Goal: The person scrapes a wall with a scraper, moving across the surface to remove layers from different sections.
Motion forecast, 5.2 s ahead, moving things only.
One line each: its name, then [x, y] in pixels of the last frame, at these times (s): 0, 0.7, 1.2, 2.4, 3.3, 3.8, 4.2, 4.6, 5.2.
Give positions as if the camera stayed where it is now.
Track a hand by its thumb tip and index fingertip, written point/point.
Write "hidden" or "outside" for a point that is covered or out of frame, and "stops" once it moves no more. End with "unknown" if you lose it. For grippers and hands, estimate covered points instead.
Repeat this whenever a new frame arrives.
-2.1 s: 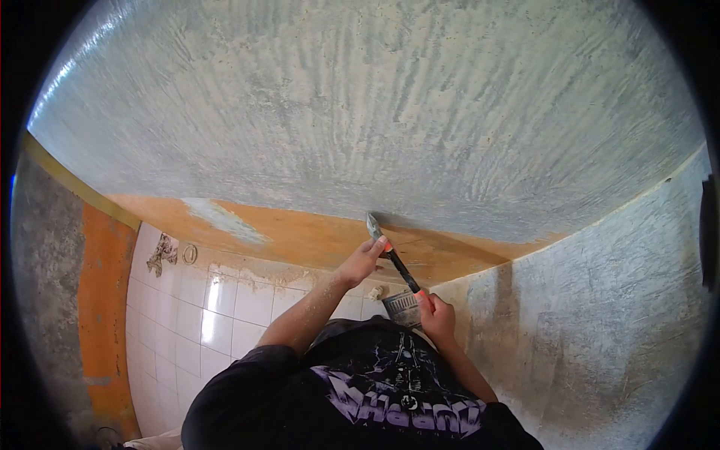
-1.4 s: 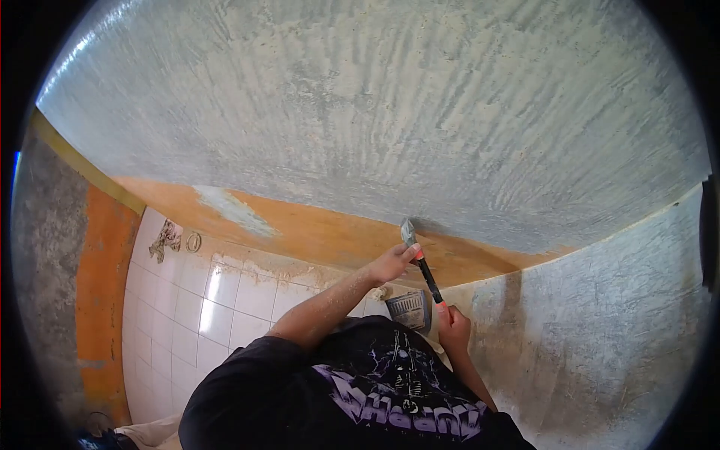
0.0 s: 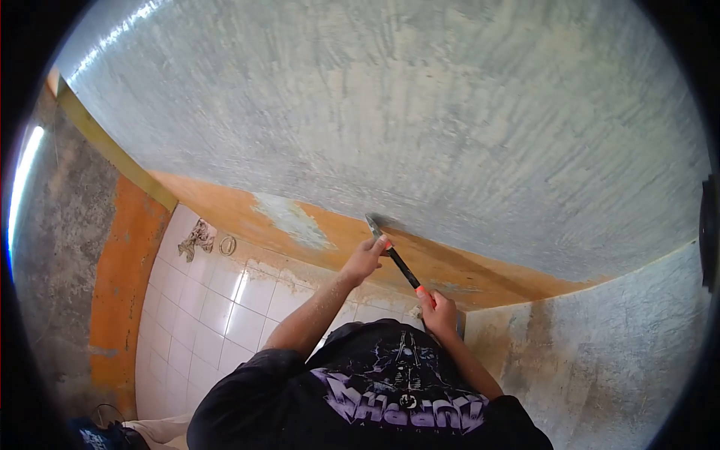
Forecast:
scraper with black and orange handle: [399, 263] [448, 280] [460, 280] [413, 269] [385, 262] [375, 263] [377, 261] [364, 257] [358, 256]
left hand: [385, 237]/[392, 246] [446, 264]/[445, 271] [456, 262]/[456, 271] [404, 244]/[409, 248] [370, 231]/[386, 242] [363, 232]/[374, 244] [363, 233]/[374, 245] [353, 231]/[364, 242] [346, 229]/[359, 239]
right hand: [421, 293]/[428, 303] [464, 321]/[463, 324] [478, 319]/[477, 323] [431, 305]/[436, 309] [402, 300]/[407, 307] [390, 300]/[396, 306] [394, 298]/[399, 303] [380, 294]/[386, 297] [374, 294]/[380, 297]

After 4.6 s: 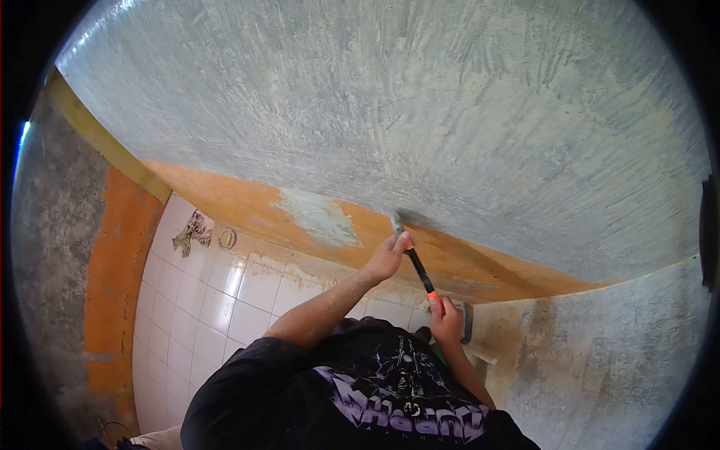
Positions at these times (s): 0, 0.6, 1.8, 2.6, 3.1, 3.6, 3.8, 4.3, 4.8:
scraper with black and orange handle: [416, 262] [410, 261] [393, 252] [396, 256] [395, 258] [384, 256] [390, 255] [385, 257] [380, 255]
left hand: [407, 235]/[413, 245] [402, 234]/[410, 244] [379, 222]/[389, 231] [382, 222]/[394, 229] [379, 225]/[391, 229] [372, 222]/[383, 227] [378, 223]/[389, 226] [375, 225]/[386, 227] [370, 221]/[380, 222]
right hand: [433, 300]/[437, 302] [427, 300]/[430, 302] [411, 291]/[417, 296] [412, 296]/[415, 289] [407, 299]/[413, 291] [402, 296]/[407, 288] [406, 296]/[410, 290] [401, 297]/[404, 291] [393, 297]/[398, 290]

